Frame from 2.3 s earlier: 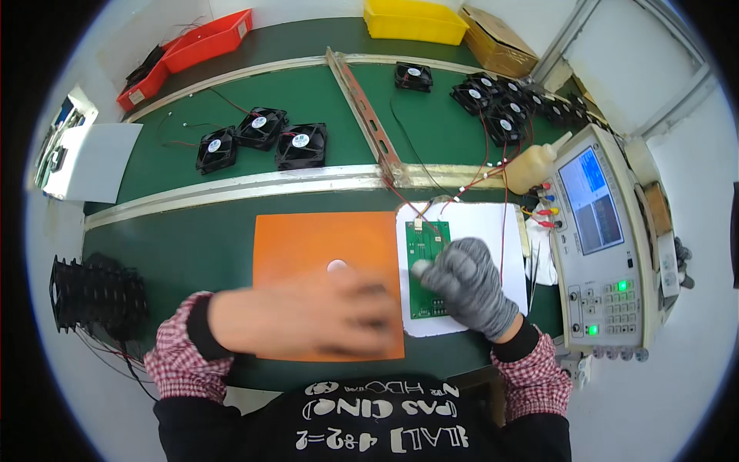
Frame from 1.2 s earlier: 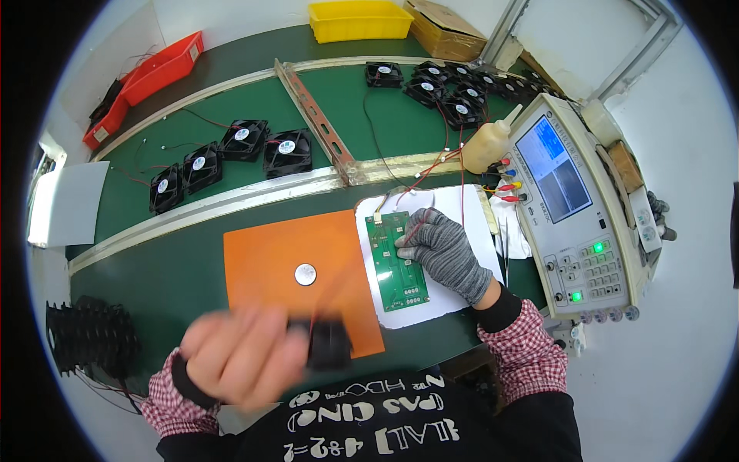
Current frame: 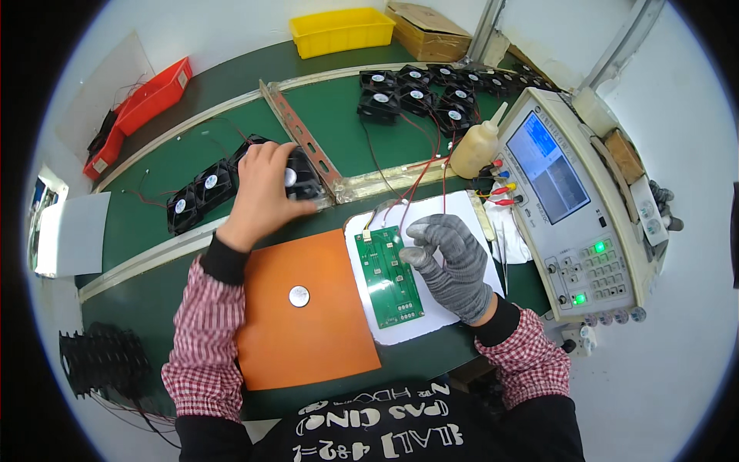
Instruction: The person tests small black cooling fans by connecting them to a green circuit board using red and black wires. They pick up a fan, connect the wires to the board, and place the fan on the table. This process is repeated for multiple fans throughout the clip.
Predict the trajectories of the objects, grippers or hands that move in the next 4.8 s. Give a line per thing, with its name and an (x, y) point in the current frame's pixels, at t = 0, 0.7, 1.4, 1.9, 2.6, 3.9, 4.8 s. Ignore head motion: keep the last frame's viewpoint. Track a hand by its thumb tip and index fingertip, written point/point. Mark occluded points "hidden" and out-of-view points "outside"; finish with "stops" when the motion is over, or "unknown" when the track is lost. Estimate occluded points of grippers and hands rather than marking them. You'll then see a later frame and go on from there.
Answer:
small black cooling fan: (293, 177) (261, 277) (291, 311) (187, 437) (349, 132) (348, 91) (348, 91)
small black cooling fan: (247, 150) (247, 150) (247, 150) (247, 150) hidden (292, 307) (187, 413)
left hand: (305, 207)/(294, 145) (259, 297)/(277, 288) (312, 335)/(290, 274) (204, 446)/(236, 453) (341, 191)/(308, 111) (301, 330)/(287, 254) (209, 434)/(259, 426)
right hand: (403, 254)/(413, 233) (397, 264)/(395, 253) (402, 266)/(391, 262) (399, 267)/(394, 259) (395, 257)/(396, 245) (392, 270)/(403, 259) (390, 270)/(403, 259)

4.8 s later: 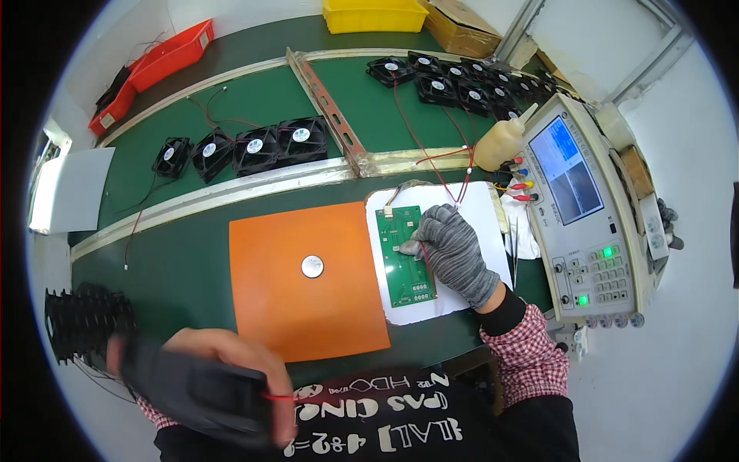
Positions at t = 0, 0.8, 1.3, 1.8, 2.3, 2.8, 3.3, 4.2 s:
small black cooling fan: (199, 393) (400, 108) (416, 94) stops
small black cooling fan: (303, 140) (361, 282) (392, 344) (308, 270) (314, 270) (277, 421) (188, 396) (358, 60)
small black cooling fan: (256, 150) (256, 150) (256, 150) (256, 150) (256, 150) (256, 150) (256, 150) (367, 210)
left hand: (217, 416)/(275, 406) (360, 163)/(340, 82) (358, 370)/(401, 376) (296, 279)/(326, 261) (329, 311)/(327, 226) (330, 390)/(330, 406) (184, 411)/(252, 431) (363, 231)/(404, 191)
right hand: (405, 249)/(420, 240) (423, 226)/(432, 224) (402, 279)/(381, 259) (415, 245)/(414, 235) (422, 247)/(412, 241) (420, 255)/(408, 250) (417, 247)/(409, 238) (429, 237)/(440, 196)

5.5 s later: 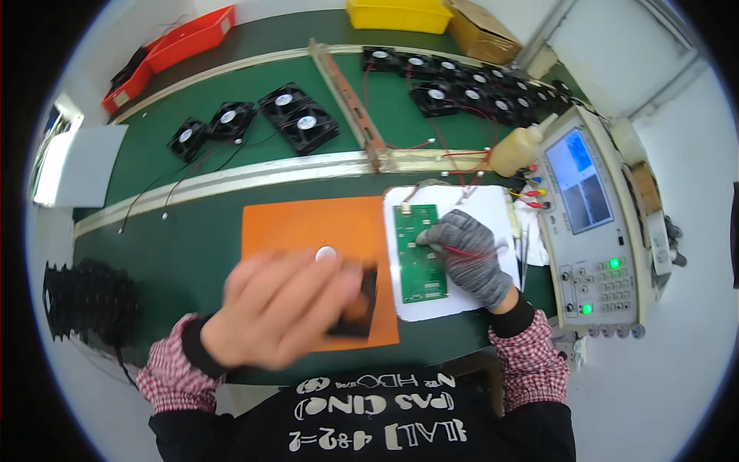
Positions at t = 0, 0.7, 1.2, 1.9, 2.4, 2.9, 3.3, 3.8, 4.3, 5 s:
small black cooling fan: (341, 300) (272, 372) (402, 80) stops
small black cooling fan: (309, 127) (309, 127) (329, 124) (257, 163) (341, 269) (331, 426) (268, 366) (407, 126) (432, 112) (432, 112)
small black cooling fan: (285, 104) (285, 104) (285, 104) (285, 104) (285, 104) (285, 104) (285, 104) (285, 104) (437, 298) (350, 275)
left hand: (339, 322)/(344, 272) (283, 390)/(269, 308) (335, 140)/(335, 123) (247, 217)/(252, 207) (348, 305)/(347, 232) (321, 388)/(312, 375) (276, 395)/(312, 341) (383, 110)/(370, 69) (392, 342)/(436, 331) (328, 312)/(351, 307)
right hand: (438, 244)/(425, 238) (428, 246)/(424, 238) (452, 218)/(460, 204) (443, 233)/(440, 222) (422, 247)/(429, 235) (422, 252)/(429, 239) (423, 249)/(429, 238) (464, 210)/(482, 195) (414, 279)/(414, 238) (430, 279)/(411, 253)

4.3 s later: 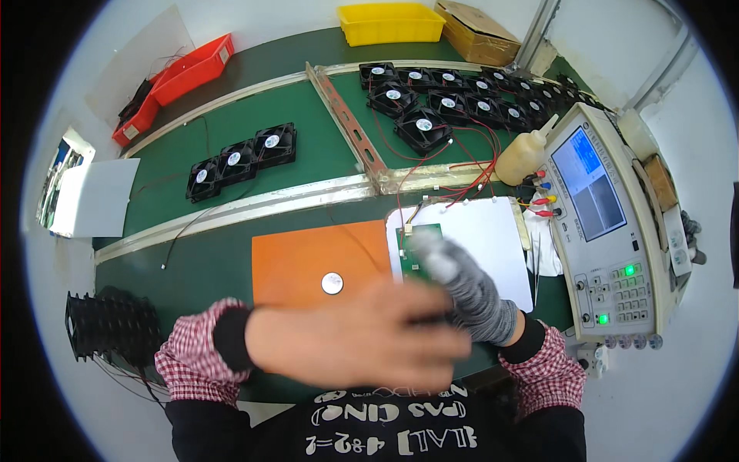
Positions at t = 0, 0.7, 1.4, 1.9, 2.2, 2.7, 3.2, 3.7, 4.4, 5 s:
small black cooling fan: (425, 323) (346, 301) (336, 285) (285, 427) (214, 389) (449, 165) (478, 131) stops
small black cooling fan: (275, 144) (275, 144) (275, 144) (275, 144) (275, 144) (275, 144) (326, 138) (217, 200) (344, 275) (244, 419)
left hand: (395, 360)/(437, 351) (335, 333)/(356, 328) (325, 288)/(321, 231) (271, 427)/(282, 404) (193, 430)/(286, 441) (454, 196)/(456, 125) (333, 146)/(322, 112) (213, 232)/(170, 199) (361, 310)/(347, 241) (209, 437)/(327, 440)
right hand: (421, 299)/(413, 261) (437, 297)/(416, 274) (438, 262)/(438, 253) (437, 263)/(437, 253) (432, 265)/(432, 254) (437, 255)/(441, 248) (429, 282)/(440, 268) (427, 371)/(417, 370) (442, 257)/(430, 249) (441, 260)/(433, 251)

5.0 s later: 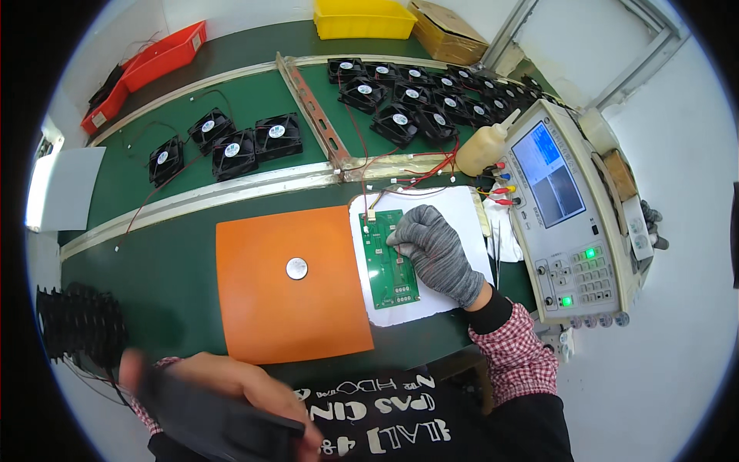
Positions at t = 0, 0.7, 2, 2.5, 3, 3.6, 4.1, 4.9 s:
small black cooling fan: (217, 418) (371, 139) hidden hidden hidden hidden hidden hidden
small black cooling fan: (278, 135) hidden (165, 182) (316, 235) (295, 259) outside (264, 371) (412, 114)
small black cooling fan: (234, 155) (234, 155) (234, 155) (234, 155) (234, 155) (234, 155) (234, 155) (391, 323)
left hand: (186, 430)/(310, 425) (367, 177)/(358, 110) (137, 166)/(155, 163) (307, 289)/(295, 215) (317, 285)/(298, 217) (229, 460)/(244, 411) (290, 357)/(243, 310) (334, 338)/(331, 331)
right hand: (401, 248)/(393, 239) (400, 247)/(397, 238) (407, 258)/(399, 254) (394, 250)/(405, 239) (392, 253)/(401, 243) (391, 254)/(403, 244) (390, 252)/(398, 241) (391, 281)/(392, 250)

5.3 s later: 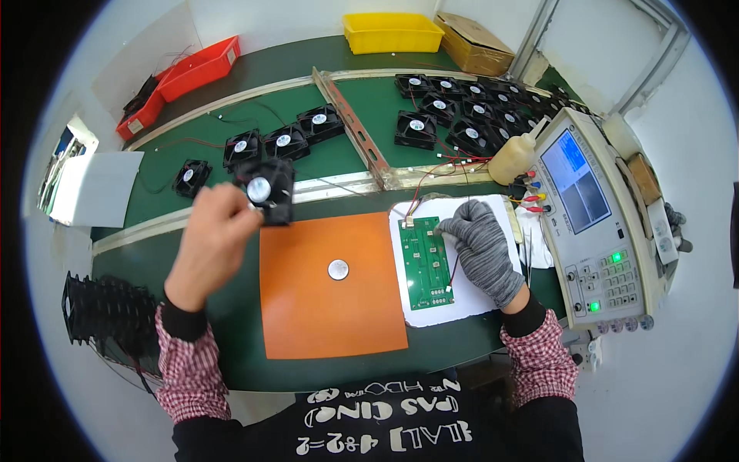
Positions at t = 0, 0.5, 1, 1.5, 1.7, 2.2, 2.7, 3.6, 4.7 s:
small black cooling fan: (262, 191) (331, 265) (248, 322) (367, 198) (390, 112) (414, 80) stops
small black cooling fan: (320, 122) (320, 122) (320, 122) (320, 122) (320, 122) (420, 288) (298, 227) (257, 352) (386, 83)
small black cooling fan: (285, 143) (285, 143) (285, 143) (285, 143) (285, 143) (285, 143) (285, 143) (285, 143) (334, 149)
left hand: (252, 230)/(251, 229) (346, 308)/(340, 231) (224, 309)/(296, 290) (379, 239)/(362, 158) (394, 143)/(380, 92) (400, 305)/(441, 287) (287, 251)/(319, 230) (261, 360)/(296, 338) (341, 182)/(345, 129)
right hand: (450, 242)/(442, 230) (435, 254)/(433, 243) (437, 257)/(437, 247) (432, 252)/(435, 242) (438, 239)/(445, 224) (430, 263)/(439, 214) (438, 246)/(435, 237) (432, 254)/(437, 245) (439, 240)/(443, 219)

